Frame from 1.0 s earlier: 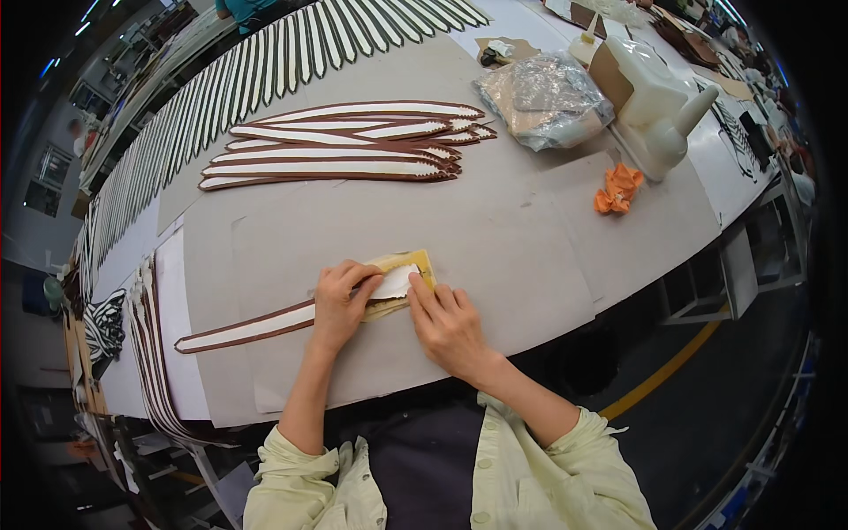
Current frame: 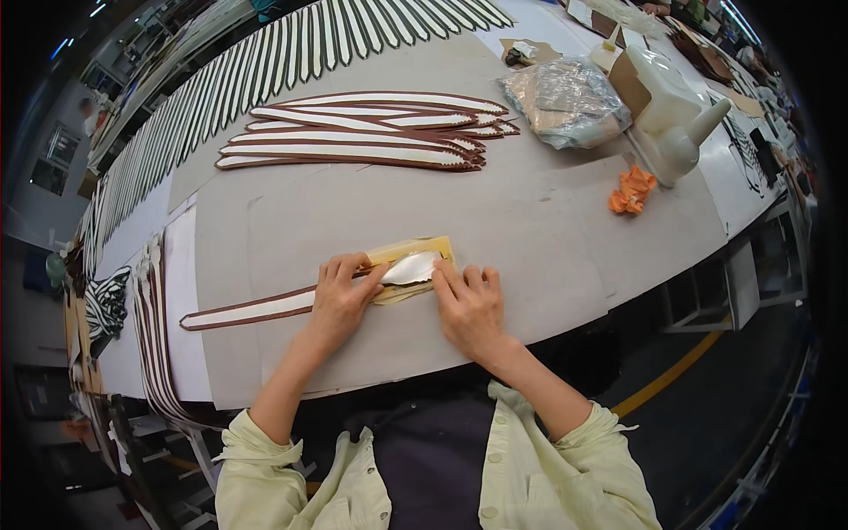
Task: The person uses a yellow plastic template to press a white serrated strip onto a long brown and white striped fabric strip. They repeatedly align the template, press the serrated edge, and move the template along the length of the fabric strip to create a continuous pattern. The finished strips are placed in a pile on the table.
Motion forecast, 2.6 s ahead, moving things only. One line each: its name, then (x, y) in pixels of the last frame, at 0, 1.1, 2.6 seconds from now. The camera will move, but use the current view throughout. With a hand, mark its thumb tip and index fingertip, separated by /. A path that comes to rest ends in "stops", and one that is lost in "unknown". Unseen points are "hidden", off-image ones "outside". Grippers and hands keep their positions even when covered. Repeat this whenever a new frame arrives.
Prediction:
left hand: (378, 286)/(383, 265) (418, 260)/(422, 246) (411, 286)/(416, 246)

